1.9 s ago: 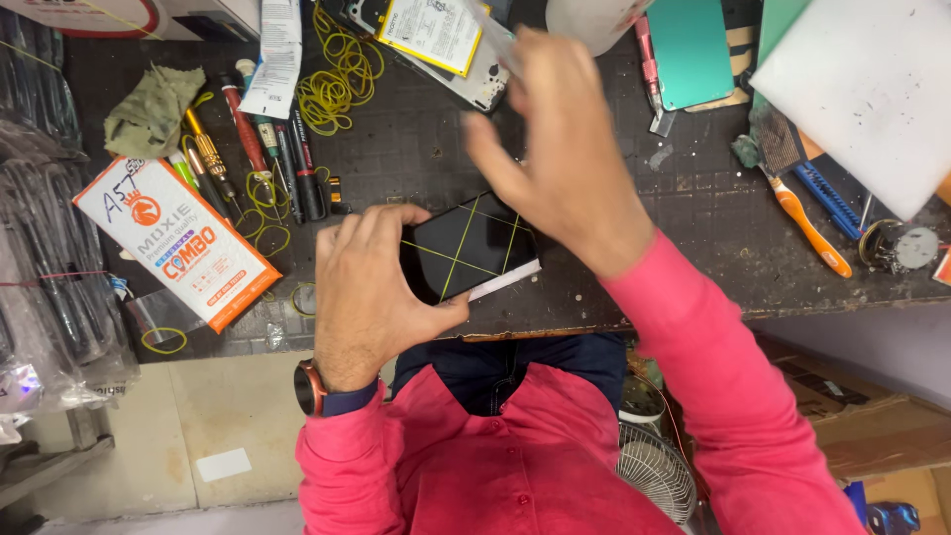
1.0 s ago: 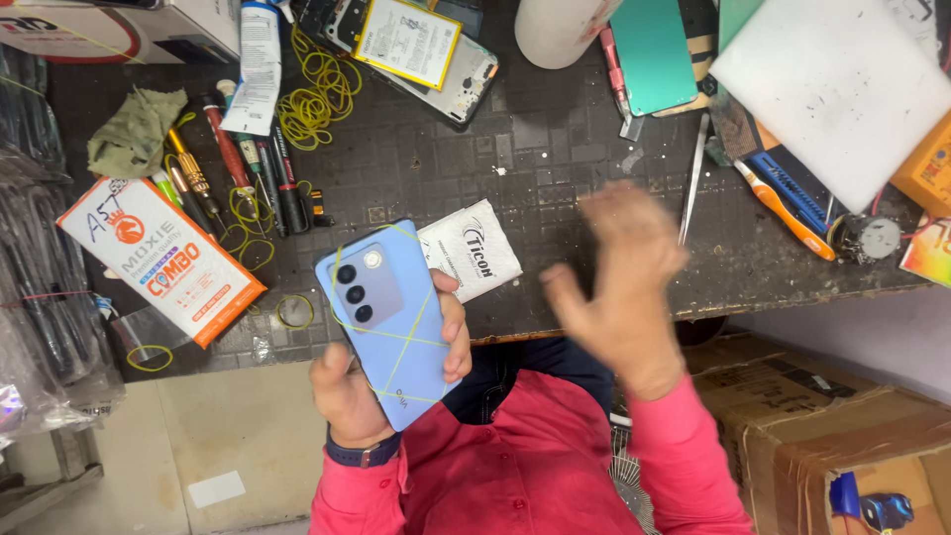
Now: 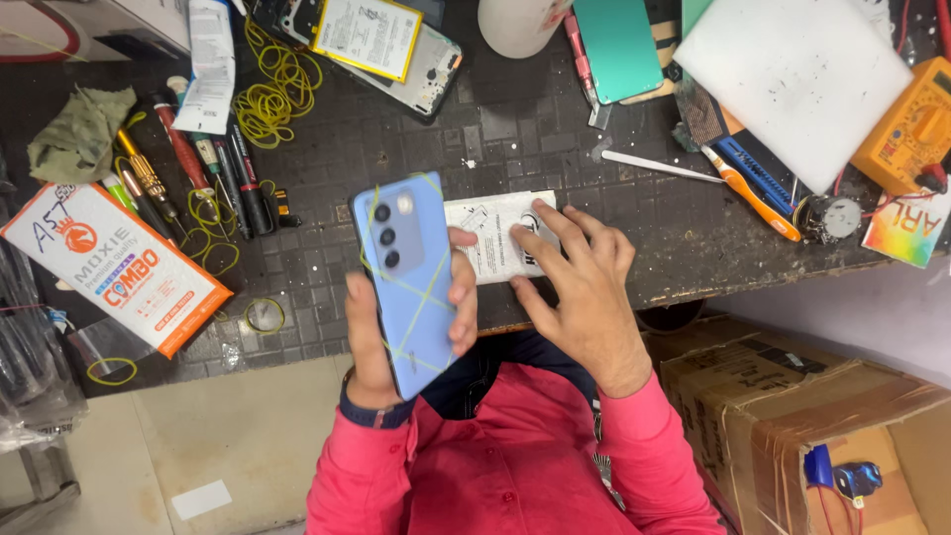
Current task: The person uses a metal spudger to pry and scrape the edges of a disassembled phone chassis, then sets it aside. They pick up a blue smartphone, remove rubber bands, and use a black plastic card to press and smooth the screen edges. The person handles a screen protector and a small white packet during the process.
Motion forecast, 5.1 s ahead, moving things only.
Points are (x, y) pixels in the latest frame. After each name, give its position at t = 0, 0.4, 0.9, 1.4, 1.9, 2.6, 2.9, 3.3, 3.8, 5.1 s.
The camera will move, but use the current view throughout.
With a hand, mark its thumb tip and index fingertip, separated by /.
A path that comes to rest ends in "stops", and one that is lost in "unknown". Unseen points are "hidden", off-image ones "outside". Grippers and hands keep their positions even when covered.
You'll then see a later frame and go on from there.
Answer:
blue smartphone: (412, 282) (467, 282) (460, 292) (496, 334) (490, 342) (489, 345) (504, 325) (520, 335) (523, 325) (530, 210)
white Ticon packet: (490, 238) (513, 232) stops
yellow rubber band: (416, 294) (467, 283) (464, 295) (497, 334) (497, 332) (496, 334) (508, 325) (538, 342) (542, 290) (545, 210)
yellow rubber band: (422, 305) (457, 267) (474, 293) (501, 305) (496, 299) (495, 304) (500, 335) hidden hidden hidden
left hand: (341, 281)/(463, 245) (498, 295)/(470, 229) (462, 277)/(496, 255) (497, 337)/(525, 296) (496, 333)/(524, 290) (496, 340)/(525, 294) (500, 355)/(505, 310) (510, 365)/(499, 309) (508, 356)/(504, 298) (523, 242)/(507, 190)
right hand: (521, 285)/(522, 236) (572, 269)/(576, 245) (540, 276)/(546, 251) (555, 262)/(534, 248) (544, 270)/(542, 251) (542, 275)/(544, 257) (542, 294)/(544, 269) (561, 343)/(538, 310) (564, 362)/(552, 335) (567, 215)/(544, 188)

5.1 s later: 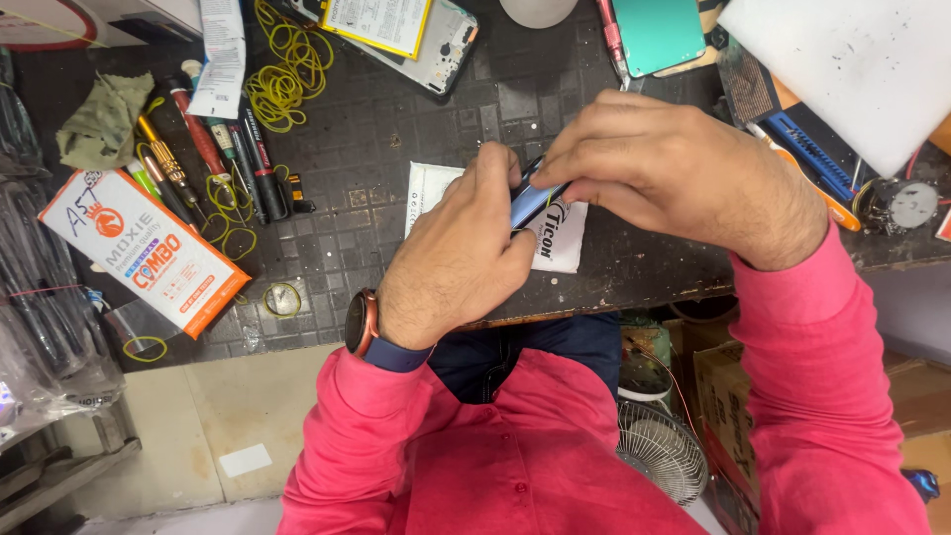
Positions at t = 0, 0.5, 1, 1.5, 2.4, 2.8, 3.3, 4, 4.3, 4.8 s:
blue smartphone: (530, 198) (529, 191) (438, 185) (424, 178) (423, 188) (441, 215) (421, 171) (412, 160) stops
yellow rubber band: (551, 195) (554, 166) (439, 282) (484, 493) hidden hidden hidden hidden hidden hidden
yellow rubber band: hidden hidden (447, 192) (438, 183) (426, 192) (457, 227) (436, 180) (418, 164) stops
left hand: (522, 232)/(506, 176) (518, 227)/(502, 172) (433, 180)/(465, 114) (409, 181)/(443, 95) (396, 192)/(420, 102) (422, 229)/(449, 136) (403, 174)/(415, 85) (366, 127)/(402, 72) (368, 125)/(412, 78) (366, 124)/(411, 81)
right hand: (567, 206)/(539, 177) (574, 190)/(582, 179) (505, 229)/(520, 195) (508, 204)/(505, 200) (584, 353)/(593, 349) (522, 286)/(544, 241) (529, 214)/(515, 185) (500, 204)/(496, 164) (527, 183)/(502, 163) (526, 207)/(504, 165)

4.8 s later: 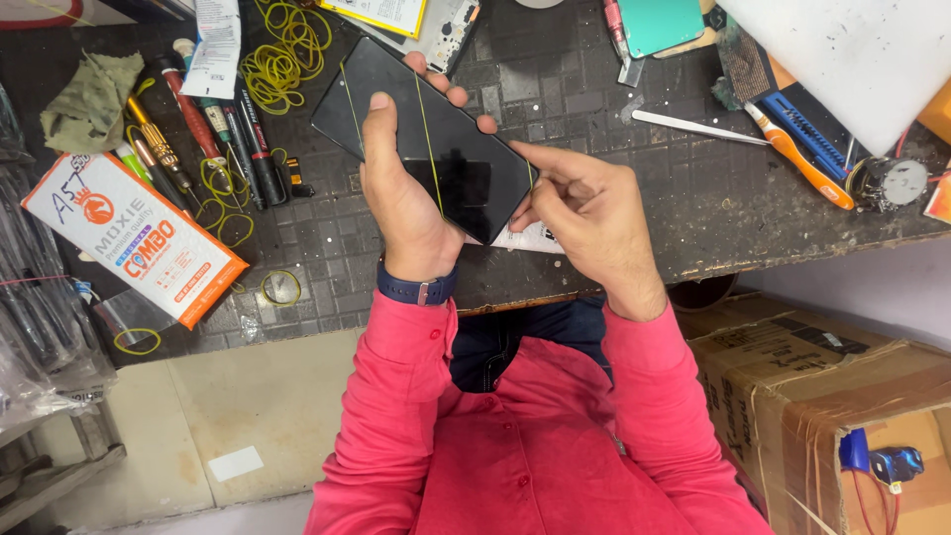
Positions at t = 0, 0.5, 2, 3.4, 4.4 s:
blue smartphone: (425, 140) (427, 145) (430, 153) (447, 151) (464, 202)
yellow rubber band: (429, 144) (426, 147) (439, 160) (410, 94) (248, 128)
left hand: (376, 99)/(420, 56) (380, 99)/(423, 62) (389, 117)/(439, 75) (374, 103)/(387, 83) (253, 106)/(254, 115)
right hand: (535, 185)/(512, 143) (529, 212)/(518, 157) (542, 198)/(524, 174) (504, 202)/(511, 183) (528, 218)/(517, 205)

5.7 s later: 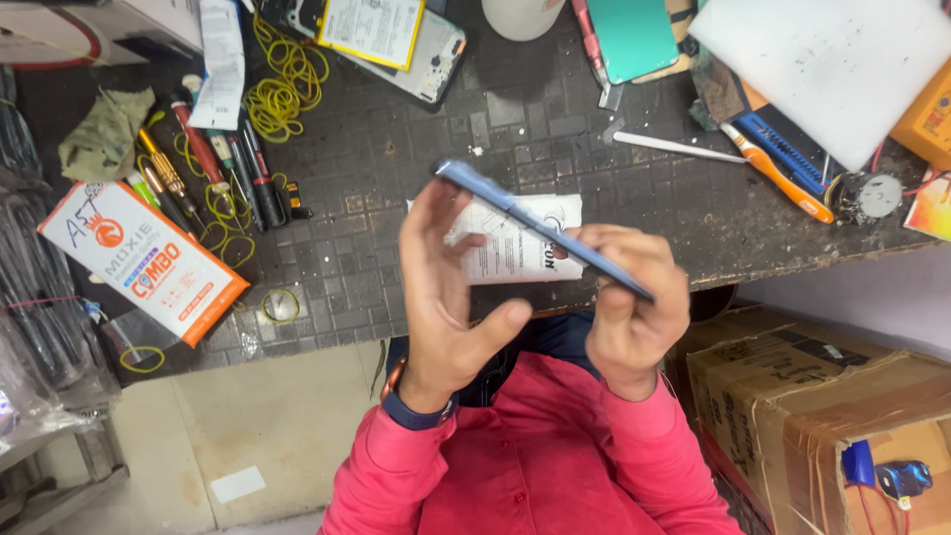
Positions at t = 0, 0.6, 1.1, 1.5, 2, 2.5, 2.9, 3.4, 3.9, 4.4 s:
blue smartphone: (542, 230) (474, 272) (476, 253) (486, 248) (487, 252) (477, 246) (466, 249) (553, 303) (522, 226) (490, 211)
left hand: (527, 298)/(440, 185) (497, 321)/(475, 167) (518, 329)/(469, 148) (531, 333)/(482, 162) (525, 331)/(483, 161) (517, 317)/(472, 156) (509, 318)/(462, 150) (348, 307)/(540, 272) (468, 175)/(560, 187) (432, 151)/(528, 158)
right hand: (611, 292)/(612, 251) (589, 370)/(563, 316) (564, 360)/(567, 320) (557, 358)/(564, 313) (558, 362)/(564, 318) (558, 315)/(569, 295) (538, 296)/(537, 242) (650, 253)/(644, 213) (671, 115)/(714, 88) (696, 115)/(734, 93)

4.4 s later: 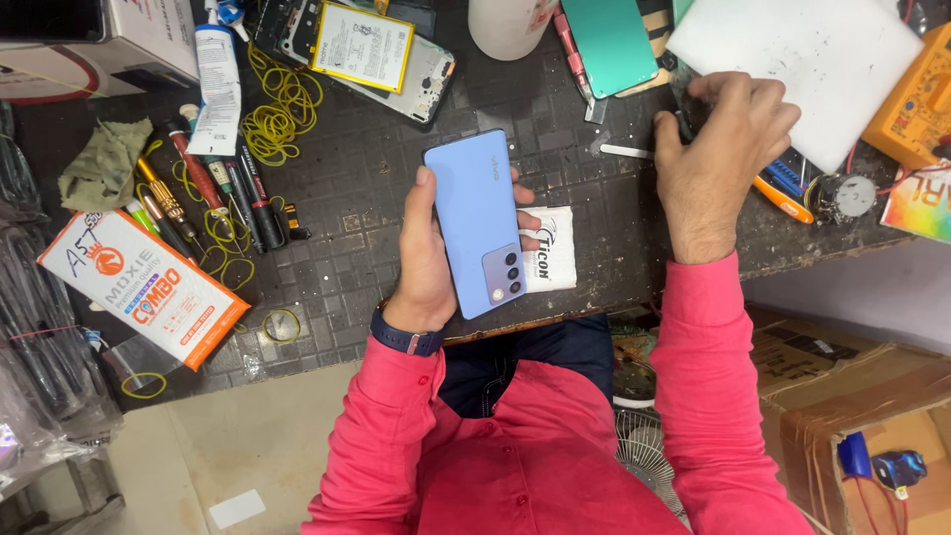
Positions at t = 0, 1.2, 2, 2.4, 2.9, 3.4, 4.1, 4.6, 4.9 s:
blue smartphone: (477, 223) (490, 244) stops
black plastic card: (694, 104) (693, 77) (676, 102) (675, 102) (643, 93) (650, 94) (649, 102) (634, 101) (631, 99)
left hand: (418, 169)/(511, 171) (432, 178)/(527, 178) (435, 173)/(539, 187) (434, 174)/(538, 187) (434, 176)/(537, 193) stops
right hand: (668, 123)/(701, 102) (655, 169)/(659, 151) (573, 174)/(603, 149) (565, 176)/(600, 147) (557, 172)/(588, 140) (557, 172)/(577, 155) (549, 171)/(580, 158) (542, 171)/(566, 155) (542, 172)/(561, 165)

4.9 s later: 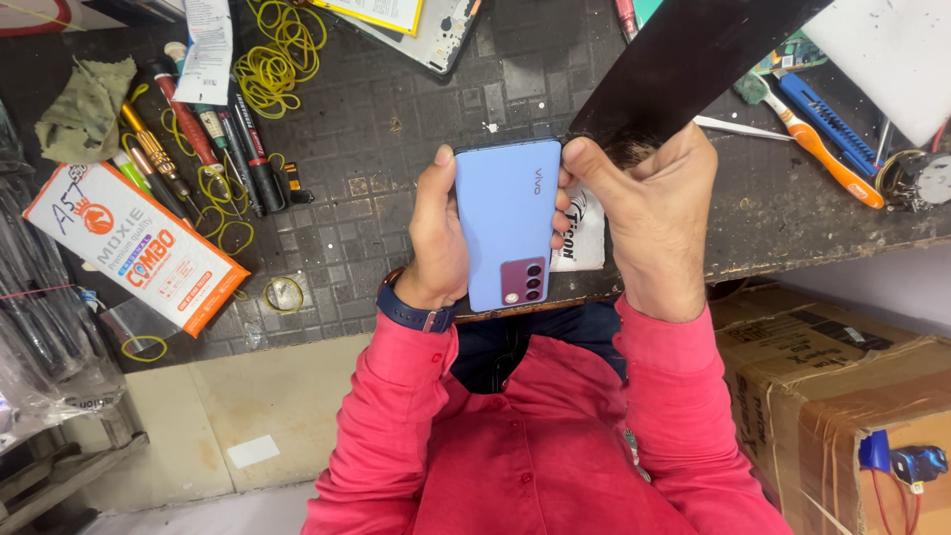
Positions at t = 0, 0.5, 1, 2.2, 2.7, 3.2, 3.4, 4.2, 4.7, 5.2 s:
black plastic card: (691, 53) (693, 56) (682, 59) (651, 47) (627, 52) (606, 52) (564, 52) (435, 59) (370, 95) (403, 94)
left hand: (438, 146)/(557, 168) (435, 143)/(555, 166) (433, 143)/(550, 162) (448, 144)/(564, 172) (449, 146)/(563, 168) (449, 148)/(563, 168) (449, 146)/(564, 168) (445, 146)/(558, 168) (371, 166)/(553, 166) (356, 169)/(551, 151)
right hand: (568, 141)/(591, 133) (566, 140)/(582, 147) (562, 151)/(575, 152) (583, 138)/(590, 126) (595, 150)/(598, 99) (561, 145)/(570, 115) (552, 141)/(556, 122) (494, 132)/(520, 117) (468, 142)/(483, 113) (474, 179)/(463, 127)

